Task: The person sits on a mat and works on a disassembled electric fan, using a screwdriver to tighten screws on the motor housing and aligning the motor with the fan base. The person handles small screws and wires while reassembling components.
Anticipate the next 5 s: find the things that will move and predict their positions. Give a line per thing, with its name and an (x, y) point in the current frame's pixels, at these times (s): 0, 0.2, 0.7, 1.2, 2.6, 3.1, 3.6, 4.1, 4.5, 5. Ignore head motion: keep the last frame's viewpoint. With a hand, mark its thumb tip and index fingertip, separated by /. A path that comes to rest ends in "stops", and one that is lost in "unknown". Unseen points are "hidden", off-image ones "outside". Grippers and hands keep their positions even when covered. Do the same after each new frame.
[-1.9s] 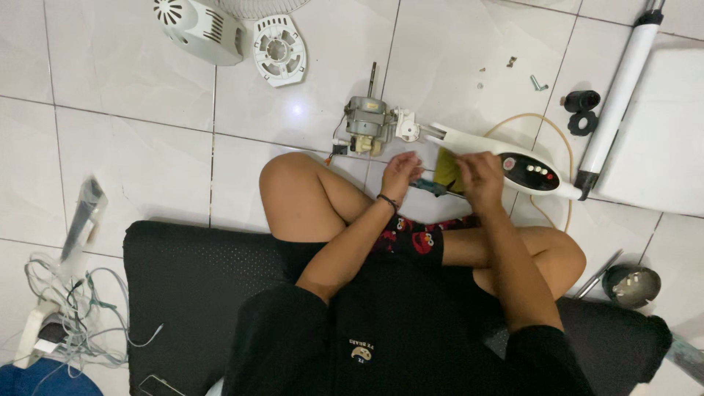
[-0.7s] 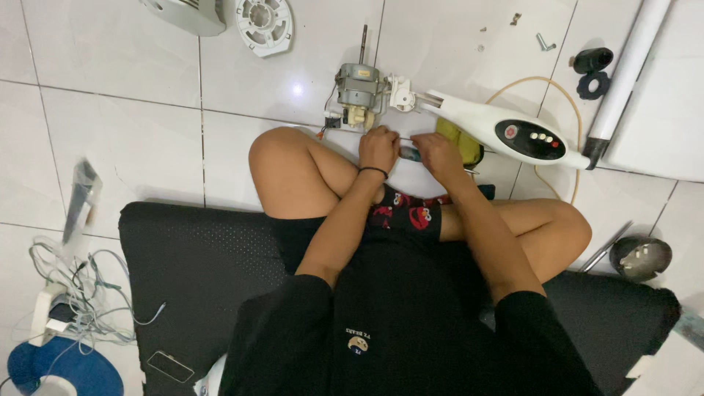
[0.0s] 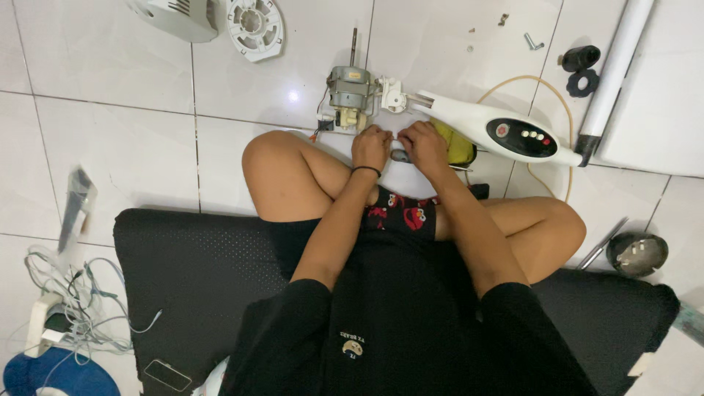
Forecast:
grey metal fan motor with shaft and white bracket: (350, 89) (350, 89) (350, 89) (354, 86) (345, 90) (351, 81) (351, 83) (337, 98) (345, 97) (366, 117)
teal-handled screwdriver: (405, 157) (405, 157) (405, 157) (405, 157) (408, 136) (405, 136) (497, 130) (503, 119) (469, 101) (431, 111)
left hand: (389, 137)/(390, 135) (388, 140)/(391, 138) (387, 139)/(385, 132) (359, 65)/(310, 46) (352, 92)/(346, 71) (357, 103)/(350, 56) (352, 113)/(352, 56) (331, 100)/(355, 73) (348, 124)/(351, 66) (362, 134)/(376, 123)
right hand: (402, 140)/(403, 137) (399, 141)/(400, 137) (399, 140)/(401, 136) (437, 116)/(440, 110) (408, 162)/(410, 144) (412, 162)/(408, 138) (522, 141)/(556, 130) (495, 128)/(507, 116) (408, 134)/(428, 97) (413, 136)/(419, 126)

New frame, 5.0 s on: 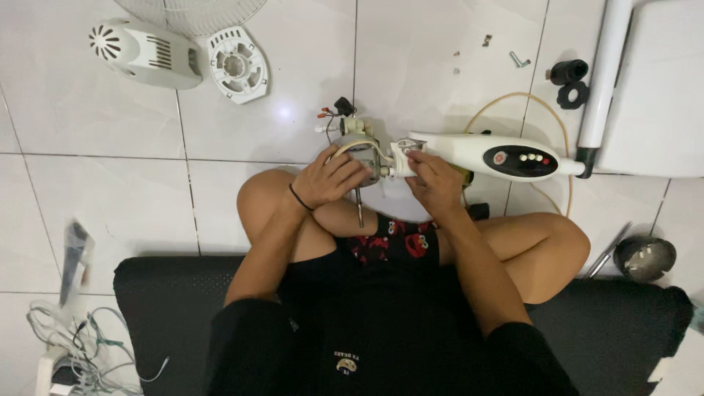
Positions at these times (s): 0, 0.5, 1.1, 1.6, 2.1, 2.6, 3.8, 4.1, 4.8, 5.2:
grey metal fan motor with shaft and white bracket: (359, 157) (357, 161) (355, 157) (349, 147) (349, 142) stops
teal-handled screwdriver: (421, 172) (420, 176) (448, 176) (478, 184) (469, 175) (453, 179) (436, 166) stops
left hand: (356, 175)/(369, 166) (363, 180)/(372, 180) (348, 174)/(363, 157) (359, 169)/(342, 123) (347, 140)/(345, 131) (342, 129)/(348, 133) (348, 135)/(348, 128) (349, 135)/(350, 127) (347, 136)/(347, 122) (347, 139)/(343, 119)
right hand: (408, 173)/(413, 164) (408, 172)/(416, 163) (438, 162)/(446, 160) (532, 152)/(521, 152) (524, 154)/(509, 164) (509, 147)/(494, 157) (501, 144)/(481, 153) (503, 145)/(484, 153) (499, 146)/(479, 156) (494, 143)/(475, 153)

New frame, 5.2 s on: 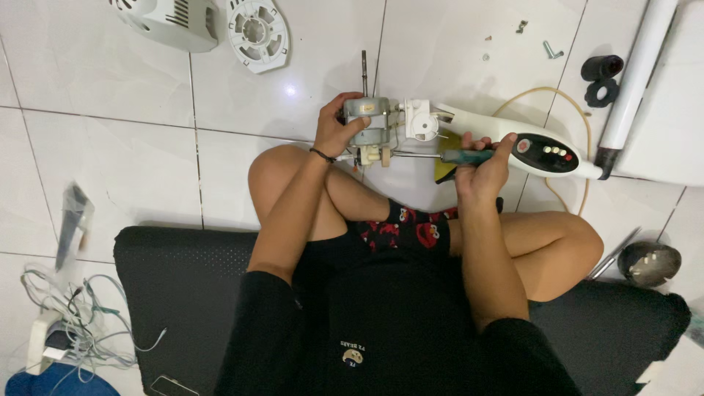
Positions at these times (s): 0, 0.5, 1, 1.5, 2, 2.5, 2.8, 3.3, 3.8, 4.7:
right hand: (517, 135)/(495, 144) (474, 147)/(473, 169) (480, 153)/(477, 145) (482, 146)/(482, 148) (478, 152)/(487, 138) (479, 153)/(483, 140) (484, 145)/(481, 147) (478, 148)/(486, 138) (483, 152)/(491, 140) (491, 152)/(494, 135)

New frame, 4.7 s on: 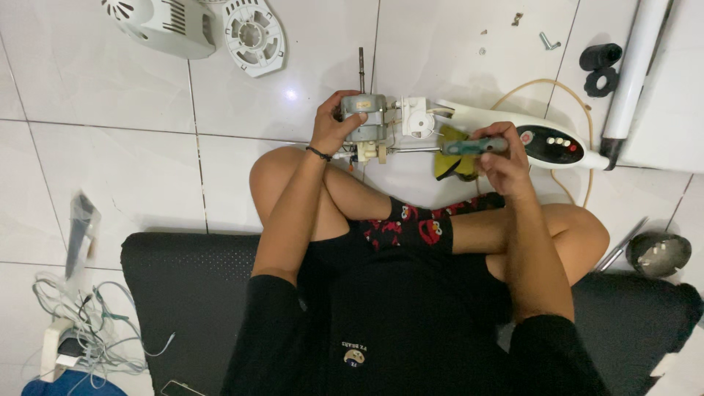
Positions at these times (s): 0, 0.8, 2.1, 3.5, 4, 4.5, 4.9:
teal-handled screwdriver: (450, 147) (452, 146) (466, 145) (442, 142) (427, 138) stops
right hand: (487, 150)/(491, 133) (484, 148)/(492, 130) (498, 152)/(507, 132) (462, 131)/(471, 124) (415, 103)/(408, 91) (410, 111)/(404, 89) (410, 116)/(405, 103)

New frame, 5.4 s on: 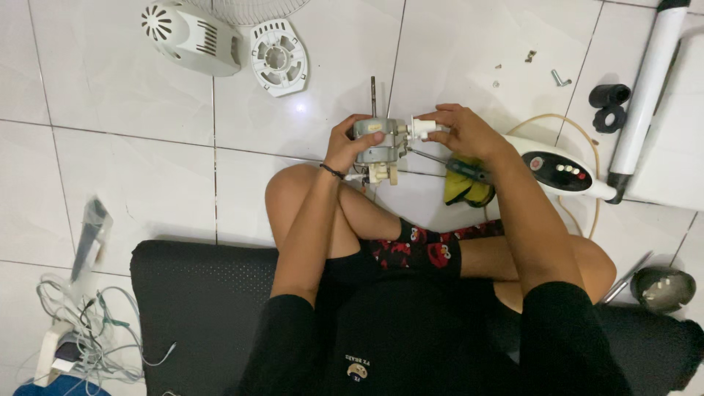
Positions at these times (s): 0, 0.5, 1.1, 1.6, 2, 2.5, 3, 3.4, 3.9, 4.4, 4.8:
grey metal fan motor with shaft and white bracket: (376, 141) (391, 150) (397, 153) (397, 154) (397, 155) (401, 158) (403, 153) (409, 148) (407, 152) (389, 144) (387, 145)
left hand: (381, 136)/(375, 120) (399, 175)/(392, 134) (399, 179)/(399, 129) (402, 179)/(399, 134) (402, 181)/(397, 138) (401, 187)/(407, 144) (397, 164)/(414, 151) (400, 169)/(417, 163) (403, 173)/(403, 131) (393, 138)/(387, 124) (376, 119)/(393, 129)
right hand: (429, 140)/(420, 121) (426, 164)/(421, 125) (427, 160)/(432, 138) (430, 162)/(428, 140) (432, 163)/(429, 142) (431, 171)/(432, 151) (434, 157)/(432, 144) (439, 160)/(460, 128) (434, 158)/(441, 127) (440, 126)/(433, 128) (439, 160)/(426, 127)

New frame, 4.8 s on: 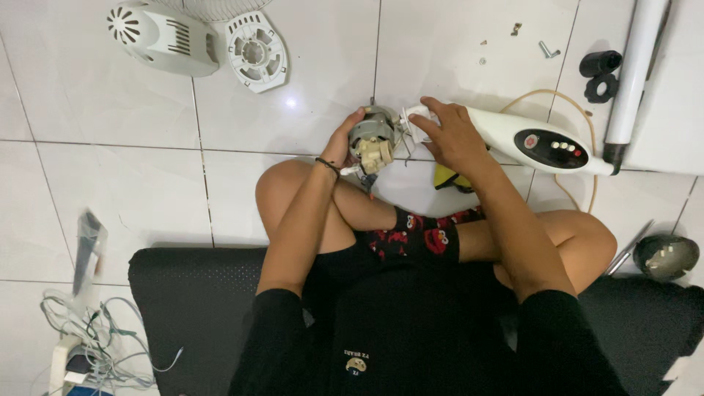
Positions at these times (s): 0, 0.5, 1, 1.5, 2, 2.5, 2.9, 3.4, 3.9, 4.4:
grey metal fan motor with shaft and white bracket: (373, 136) (380, 142) (380, 139) (389, 145) stops
left hand: (361, 111)/(380, 119) (371, 116)/(383, 124) (373, 115)/(388, 122) (382, 120)/(388, 128) (388, 139)/(379, 134) (383, 137)/(377, 135) (389, 147)/(374, 132) (395, 175)/(388, 115) (388, 153)/(381, 116) (381, 156)/(383, 126)
right hand: (426, 149)/(410, 116) (432, 133)/(431, 120) (427, 145)/(421, 122) (439, 148)/(430, 125) (440, 143)/(436, 123) (436, 148)/(430, 133) (442, 156)/(444, 117) (442, 145)/(444, 129) (425, 171)/(424, 153) (441, 165)/(439, 154)

